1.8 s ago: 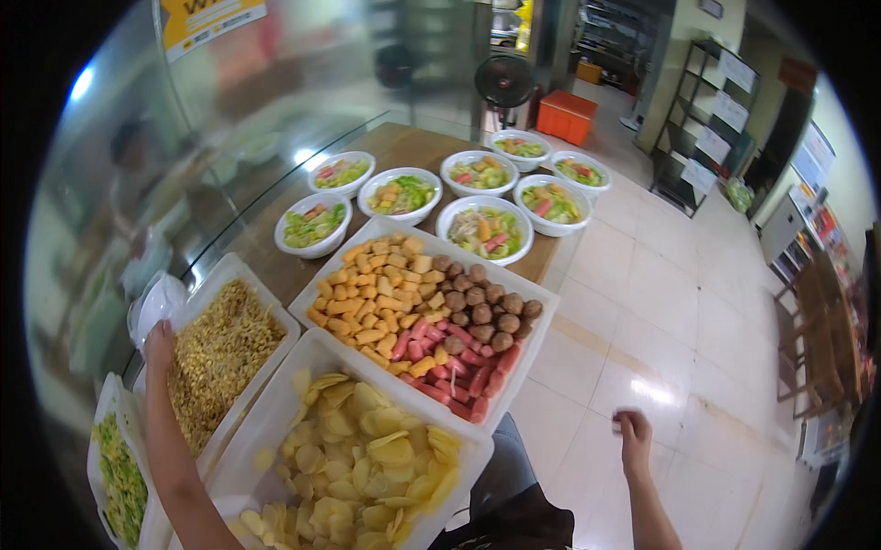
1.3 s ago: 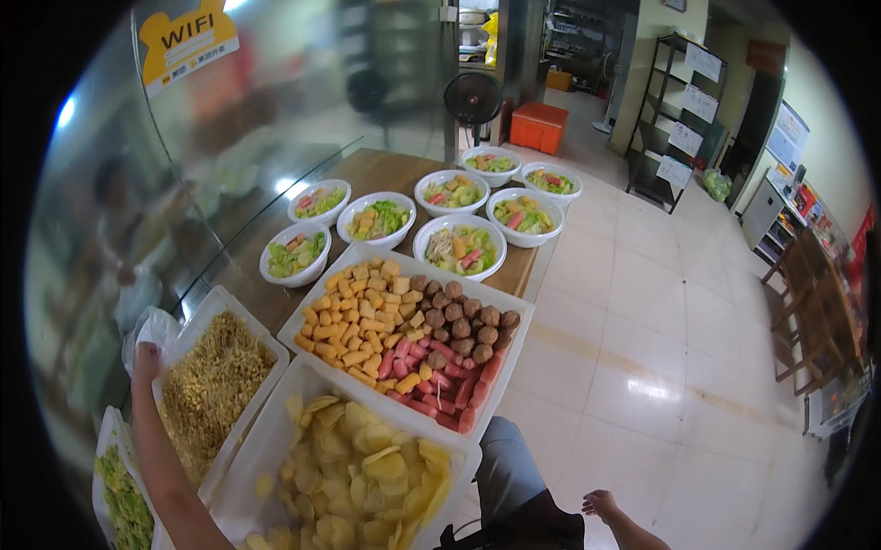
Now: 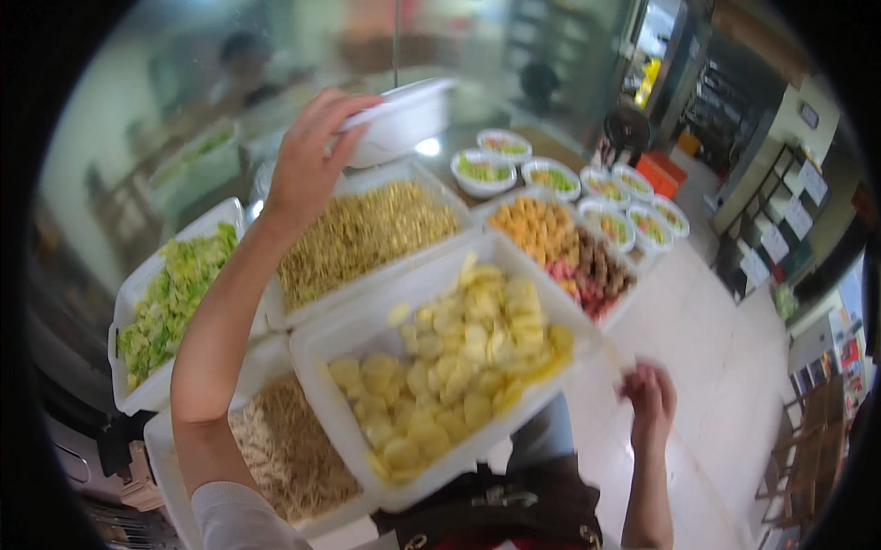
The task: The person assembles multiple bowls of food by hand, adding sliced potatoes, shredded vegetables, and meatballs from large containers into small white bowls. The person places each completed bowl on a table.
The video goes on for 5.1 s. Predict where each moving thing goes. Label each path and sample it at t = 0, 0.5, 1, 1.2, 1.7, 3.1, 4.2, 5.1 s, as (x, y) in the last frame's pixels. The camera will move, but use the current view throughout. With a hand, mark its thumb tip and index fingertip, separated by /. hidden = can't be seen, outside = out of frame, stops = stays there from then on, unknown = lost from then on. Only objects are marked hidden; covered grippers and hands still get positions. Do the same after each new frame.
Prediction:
white plastic bowl: (399, 122) (587, 337) (665, 373) (649, 365) (615, 334) (528, 327) (523, 333) (507, 343)
handful of potato slices: hidden hidden (525, 342) (521, 348) (477, 335) (541, 339) (520, 340) (497, 369)
handful of bean sprouts: hidden hidden hidden hidden hidden hidden (383, 220) (536, 351)
left hand: (356, 127)/(378, 101) (522, 384)/(538, 361) (520, 372)/(537, 341) (512, 379)/(533, 348) (472, 321)/(475, 313) (507, 352)/(528, 333) (369, 220)/(377, 204) (527, 333)/(554, 315)
right hand: (654, 374)/(638, 367) (637, 355)/(618, 334) (698, 389)/(681, 379) (686, 380)/(668, 372) (666, 345)/(658, 327) (584, 316)/(571, 293) (584, 321)/(570, 296) (570, 314)/(549, 298)

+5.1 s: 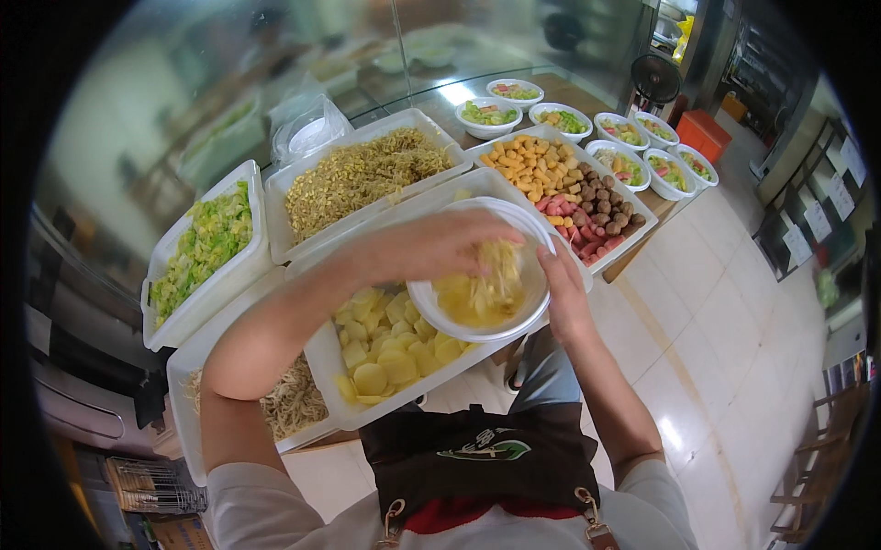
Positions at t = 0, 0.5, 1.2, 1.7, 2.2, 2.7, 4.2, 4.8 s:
white plastic bowl: (485, 275) (496, 275) (496, 271) (418, 283) (415, 294) (430, 290) (420, 293) (419, 293)
handful of potato slices: (471, 300) (471, 286) (472, 285) (399, 300) hidden hidden hidden hidden
handful of bean sprouts: (497, 278) (505, 281) (505, 277) (430, 291) hidden hidden hidden hidden
handful of chopped lettuce: hidden hidden (238, 226) (303, 219) (425, 298) (438, 293) (422, 293) (421, 293)
left hand: (488, 259)/(517, 242) (305, 178)/(309, 172) (237, 229)/(239, 217) (306, 226)/(328, 206) (284, 276)/(286, 276) (195, 238)/(198, 240) (237, 385)/(235, 374) (214, 397)/(213, 388)
right hand: (546, 247)/(532, 233) (555, 254)/(548, 237) (552, 254)/(550, 233) (468, 248)/(464, 240) (471, 255)/(465, 241) stops

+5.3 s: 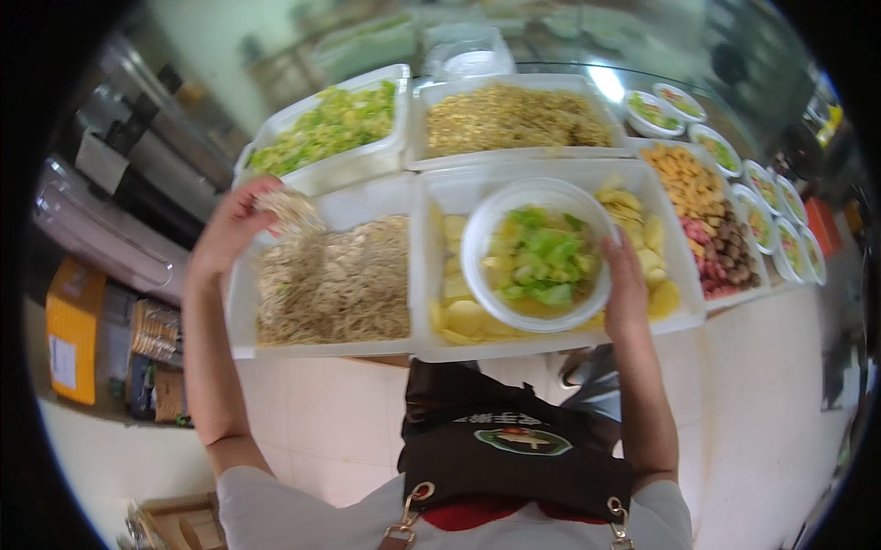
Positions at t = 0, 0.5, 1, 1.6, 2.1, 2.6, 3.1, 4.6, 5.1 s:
white plastic bowl: (540, 254) (591, 256) (676, 348) (683, 420) (677, 421) (674, 419) (675, 418) (613, 70) (593, 77)
handful of chopped lettuce: (542, 258) (607, 270) (683, 368) (693, 432) (684, 436) (682, 433) (684, 433) hidden hidden
handful of shredded chicken: (290, 213) (572, 239) (676, 334) (691, 400) (687, 404) (684, 401) (687, 401) hidden hidden
sausage and tofu pieces: hidden hidden hidden hidden (693, 239) (707, 205) (709, 201) hidden hidden
left hand: (277, 217)/(284, 194) (576, 182)/(582, 169) (714, 216)/(716, 205) (694, 225)/(699, 214) (692, 245)/(695, 233) (718, 199)/(716, 202) (695, 211)/(705, 204) (453, 229)/(466, 205) (458, 224)/(464, 209)
right hand: (609, 244)/(617, 230) (663, 252)/(647, 237) (727, 372)/(721, 354) (720, 453)/(714, 442) (715, 455)/(708, 449) (713, 452)/(707, 446) (715, 451)/(709, 442) (627, 72)/(630, 77) (610, 71)/(617, 73)

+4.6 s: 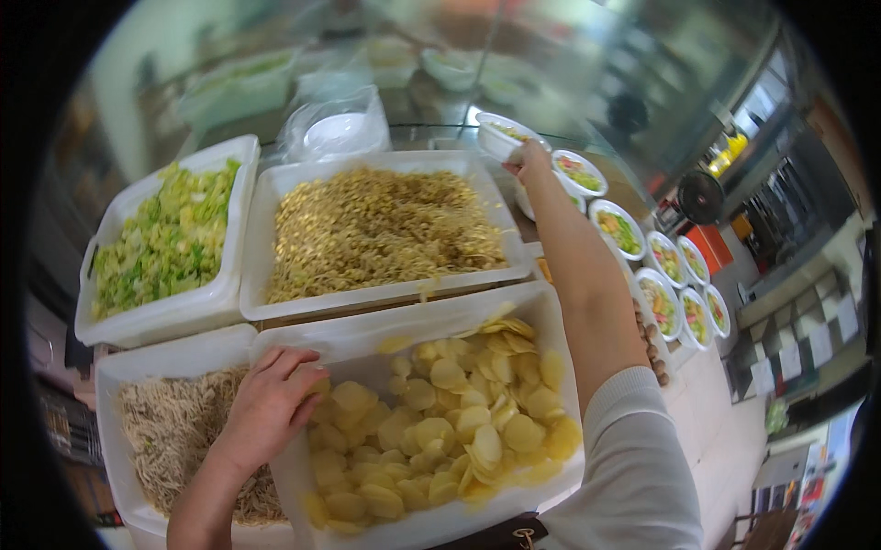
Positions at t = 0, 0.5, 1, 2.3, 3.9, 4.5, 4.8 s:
white plastic bowl: (509, 137) (483, 145) stops
white plastic bowl: (337, 135) (337, 135) (334, 130) (455, 417) (435, 393) (488, 329) (487, 325)
handful of bean sprouts: hidden hidden hidden hidden (432, 401) (469, 337) (472, 331)
handful of potato slices: hidden hidden hidden hidden hidden (388, 419) (409, 421)
left hand: (312, 404)/(322, 378) (316, 399)/(320, 382) (329, 394)/(325, 384) (338, 330)/(341, 323) (423, 339)/(431, 319) (382, 448)/(384, 398) (388, 445)/(398, 402)
right hand: (526, 139)/(527, 144) (504, 136)/(512, 137) (333, 145)/(349, 139) (493, 478)/(491, 456) (486, 384)/(476, 357) (535, 349)/(527, 313) (527, 342)/(528, 306)

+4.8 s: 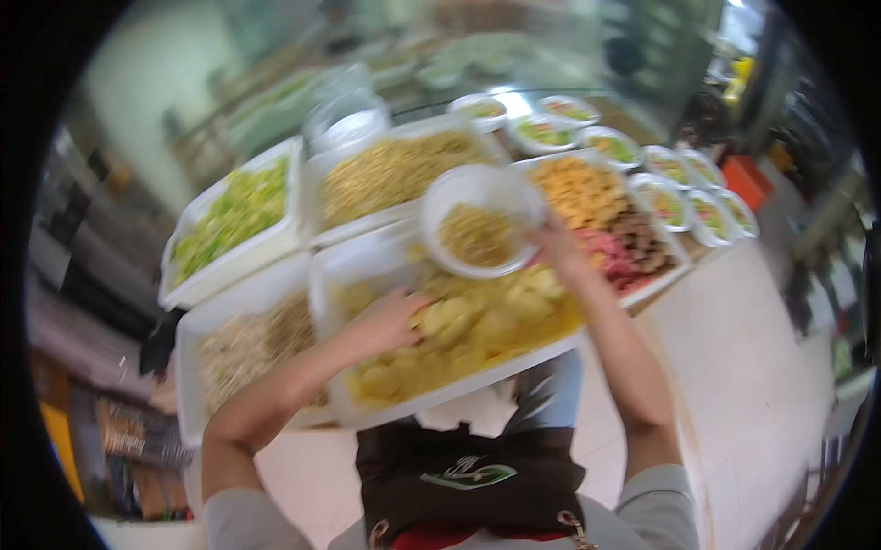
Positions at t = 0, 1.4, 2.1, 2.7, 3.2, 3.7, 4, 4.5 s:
white plastic bowl: (482, 221) (467, 251) (477, 228) (472, 246) (469, 251) (432, 266) (365, 276) (404, 301)
handful of bean sprouts: (476, 234) (468, 278) hidden hidden hidden hidden hidden hidden
handful of potato slices: (438, 319) (469, 256) (474, 242) (472, 257) (468, 262) (432, 280) (367, 291) (377, 307)
handful of chopped lettuce: hidden hidden hidden hidden (279, 200) (242, 190) (297, 220) (413, 302)
left hand: (421, 341)/(427, 304) (450, 242)/(461, 223) (401, 365)/(404, 355) (421, 218)/(427, 203) (294, 215)/(286, 187) (250, 199)/(254, 180) (300, 239)/(315, 196) (264, 308)/(269, 290)
right hand: (521, 233)/(520, 209) (513, 247)/(502, 224) (522, 232)/(514, 208) (517, 243)/(506, 219) (521, 250)/(508, 222) (481, 257)/(467, 235) (409, 265)/(400, 254) (452, 294)/(437, 274)

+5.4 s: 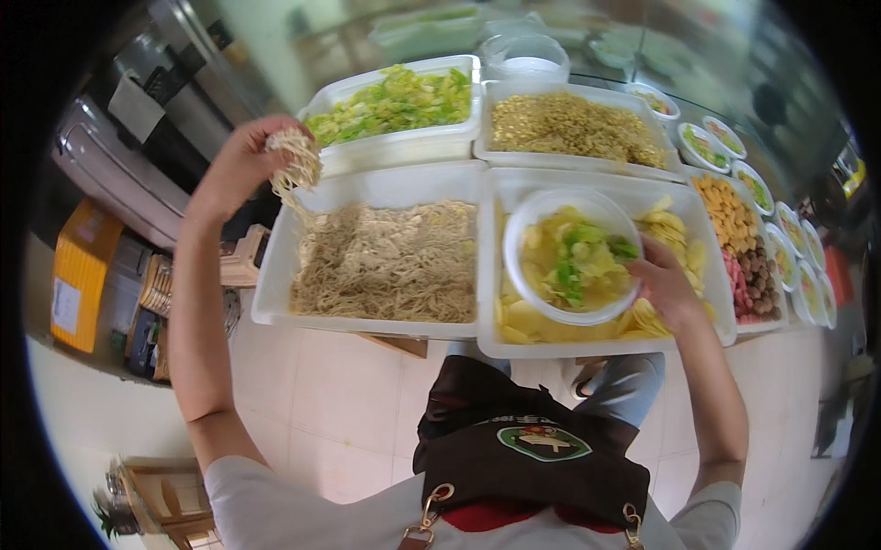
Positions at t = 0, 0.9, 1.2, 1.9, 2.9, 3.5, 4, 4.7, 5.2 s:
white plastic bowl: (573, 256) (588, 237) (571, 255) (574, 259) (761, 384) (740, 431) (738, 437) (733, 439) (747, 409)
handful of chopped lettuce: (584, 258) (607, 241) (590, 261) (594, 270) (764, 400) (746, 445) (744, 450) (737, 453) (751, 423)
handful of shredded chicken: (295, 162) (581, 218) (560, 254) (554, 252) (766, 369) (740, 419) (738, 425) (733, 427) (748, 396)
sausage and tofu pieces: hidden hidden hidden hidden hidden (736, 215) (713, 247) (739, 224) (780, 293)
left hand: (292, 156)/(308, 138) (503, 184)/(514, 175) (543, 249)/(562, 234) (421, 23)/(439, 35) (715, 240)/(719, 232) (732, 227)/(732, 226) (705, 245)/(708, 240) (742, 231)/(742, 226) (790, 301)/(780, 300)
right hand: (627, 262)/(613, 236) (637, 270)/(629, 233) (626, 273)/(618, 234) (630, 280)/(619, 244) (771, 423)/(779, 400) (744, 466)/(754, 448) (741, 471)/(750, 455) (733, 474)/(743, 458) (752, 447)/(761, 429)

